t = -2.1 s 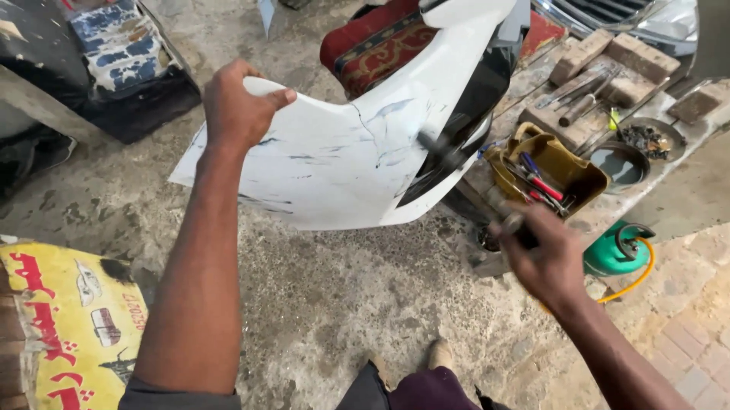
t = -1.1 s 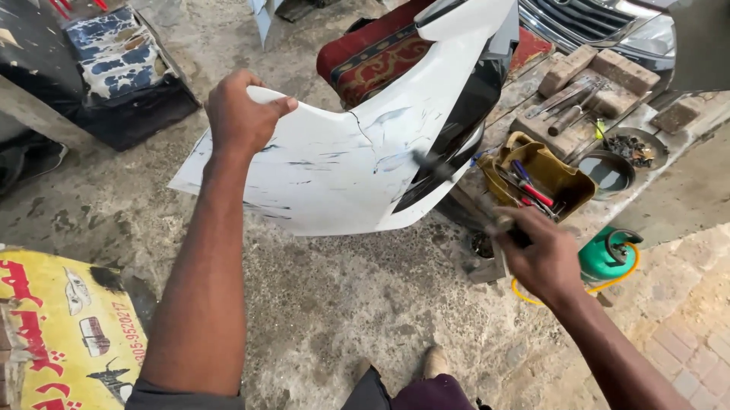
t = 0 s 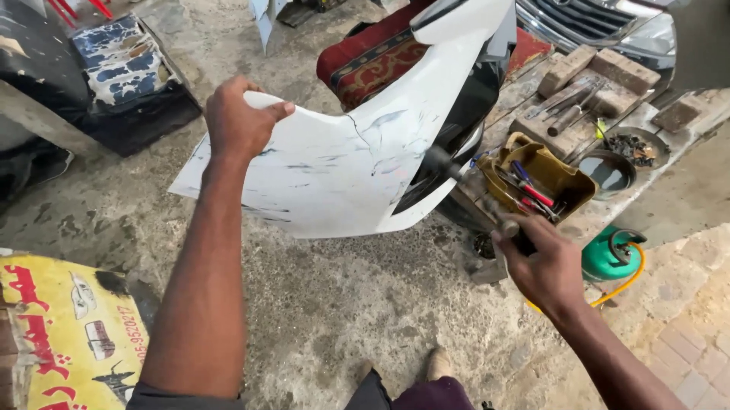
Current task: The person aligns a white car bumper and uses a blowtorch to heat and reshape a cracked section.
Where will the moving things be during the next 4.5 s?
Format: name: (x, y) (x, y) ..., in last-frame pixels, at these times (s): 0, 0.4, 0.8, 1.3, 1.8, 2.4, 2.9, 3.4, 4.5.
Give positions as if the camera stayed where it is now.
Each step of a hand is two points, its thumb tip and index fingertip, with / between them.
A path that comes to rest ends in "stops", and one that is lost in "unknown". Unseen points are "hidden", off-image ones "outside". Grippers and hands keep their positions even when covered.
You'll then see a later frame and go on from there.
gas blowtorch: (479, 205) (444, 207) (486, 199) (459, 191) (464, 230) (479, 174) (485, 196) (453, 213) (477, 214)
right hand: (493, 234)/(498, 219) (469, 231)/(468, 210) (500, 235)/(506, 221) (476, 221)/(476, 207) (491, 265)/(487, 245) (484, 212)/(492, 196) (501, 234)/(503, 216) (478, 246)/(474, 226) (505, 243)/(499, 226)

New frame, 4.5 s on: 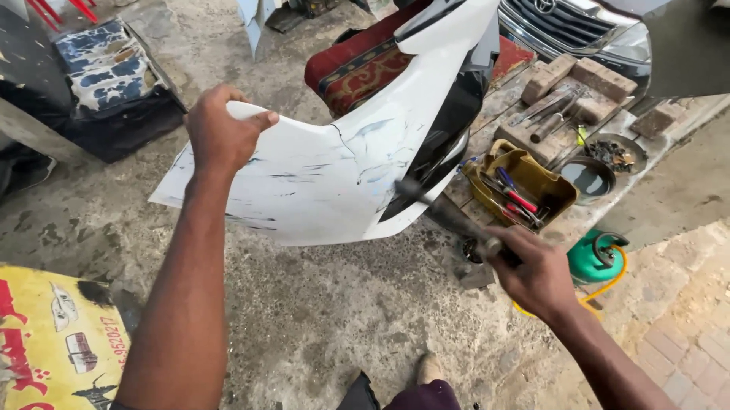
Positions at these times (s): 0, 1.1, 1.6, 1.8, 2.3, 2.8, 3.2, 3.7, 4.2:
gas blowtorch: (459, 222) (461, 206) (454, 201) (437, 224) (424, 201) (455, 219) (436, 205) (451, 234) (413, 222)
right hand: (486, 250)/(480, 233) (476, 240)/(479, 225) (470, 229)/(469, 209) (464, 249)/(459, 231) (440, 235)/(437, 215) (475, 256)/(472, 235) (455, 236)/(453, 219) (473, 262)/(469, 245) (438, 251)/(435, 233)

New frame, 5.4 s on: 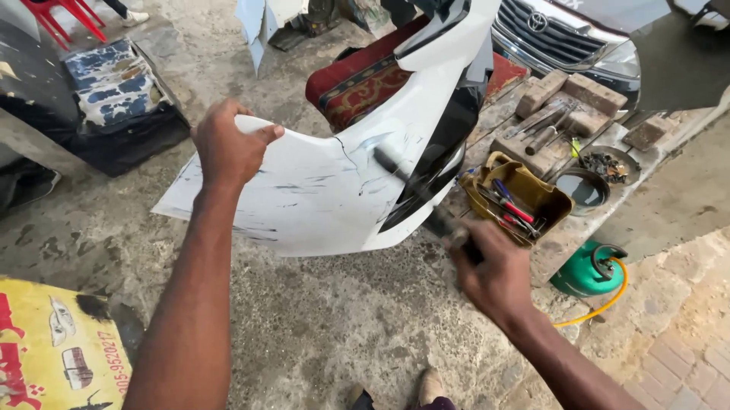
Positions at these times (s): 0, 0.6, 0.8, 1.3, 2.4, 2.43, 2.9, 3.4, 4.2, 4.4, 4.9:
gas blowtorch: (433, 207) (457, 226) (459, 220) (437, 188) (441, 192) (442, 195) (486, 207) (449, 190) (447, 208) (439, 218) (434, 217)
right hand: (450, 246)/(450, 231) (473, 261)/(477, 242) (473, 253)/(479, 239) (450, 225)/(454, 208) (448, 228)/(453, 211) (448, 235)/(453, 218) (494, 245)/(502, 232) (453, 229)/(465, 220) (459, 241)/(466, 225) (453, 249)/(459, 233) (453, 246)/(457, 225)

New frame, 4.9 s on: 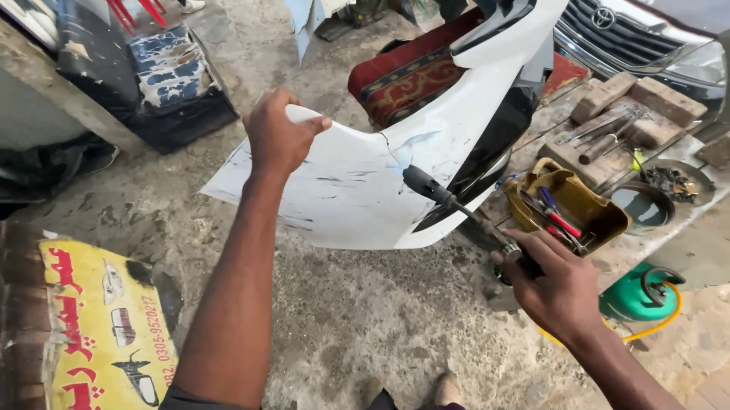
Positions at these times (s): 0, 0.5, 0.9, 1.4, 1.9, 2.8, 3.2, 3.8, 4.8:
gas blowtorch: (479, 224) (490, 220) (494, 227) (464, 254) (491, 243) (513, 225) (500, 237) (494, 240) (497, 232)
right hand: (497, 257)/(503, 234) (504, 259)/(508, 234) (509, 258)/(511, 246) (490, 279)/(487, 261) (503, 278)/(510, 254) (524, 264)/(532, 244) (515, 275)/(520, 249) (514, 275)/(514, 247) (508, 264)/(511, 247)

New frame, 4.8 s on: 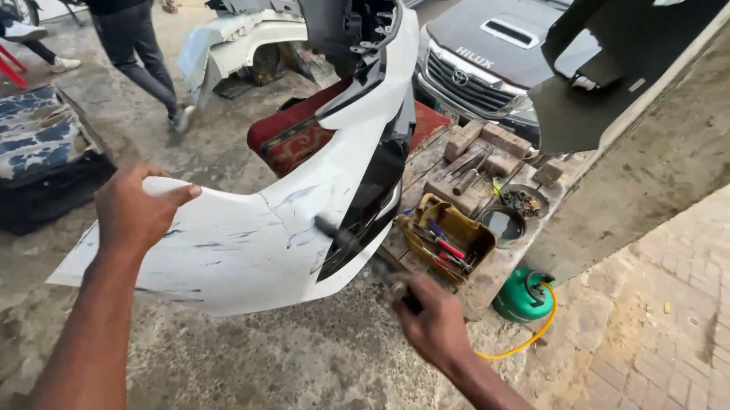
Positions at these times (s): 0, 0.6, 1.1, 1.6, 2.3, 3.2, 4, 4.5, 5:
white car bumper: (300, 216) (300, 217) (292, 219) (292, 220) (294, 218) (304, 209) (329, 192) (326, 191) (333, 190)
gas blowtorch: (376, 268) (363, 293) (382, 272) (383, 261) (413, 244) (395, 218) (399, 197) (404, 201) (402, 220)
left hand: (199, 189)/(164, 185) (198, 186)/(164, 182) (204, 185)/(167, 181) (203, 186)/(163, 182) (201, 188)/(168, 178) (209, 195)/(174, 180) (207, 197)/(171, 188) (208, 193)/(168, 189) (213, 198)/(182, 189)
right hand: (389, 295)/(390, 279) (385, 316)/(384, 292) (402, 309)/(402, 287) (395, 294)/(397, 276) (421, 279)/(425, 257) (418, 238)/(411, 215) (435, 211)/(417, 195) (438, 202)/(420, 194) (439, 227)/(420, 210)

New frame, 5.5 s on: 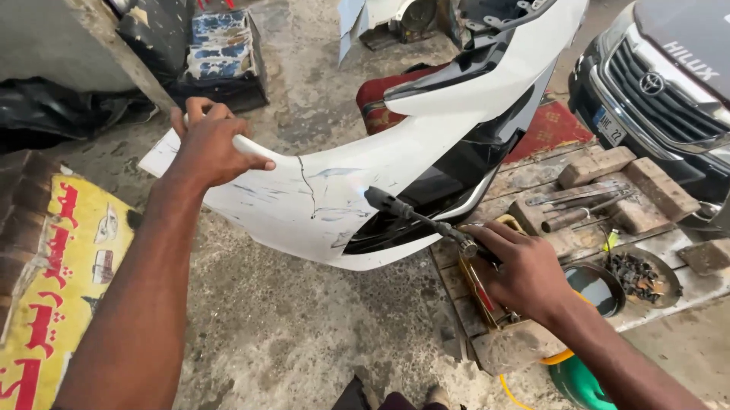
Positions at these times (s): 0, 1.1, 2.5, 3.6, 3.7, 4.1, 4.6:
white car bumper: (382, 173) (376, 173) (367, 149) (362, 151) (359, 150) (375, 151) (395, 156)
gas blowtorch: (441, 228) (682, 240) (676, 239) (676, 246) (678, 246) (675, 247) (697, 242)
left hand: (274, 164)/(247, 147) (334, 177)/(290, 153) (287, 182)/(256, 175) (281, 185)/(258, 181) (278, 184)/(256, 179) (295, 184)/(272, 181) (333, 189)/(294, 167)
right hand: (473, 257)/(460, 233) (678, 268)/(698, 276) (686, 269)/(698, 279) (671, 260)/(682, 275) (671, 260)/(683, 275) (669, 272)/(682, 272) (577, 169)/(583, 163)

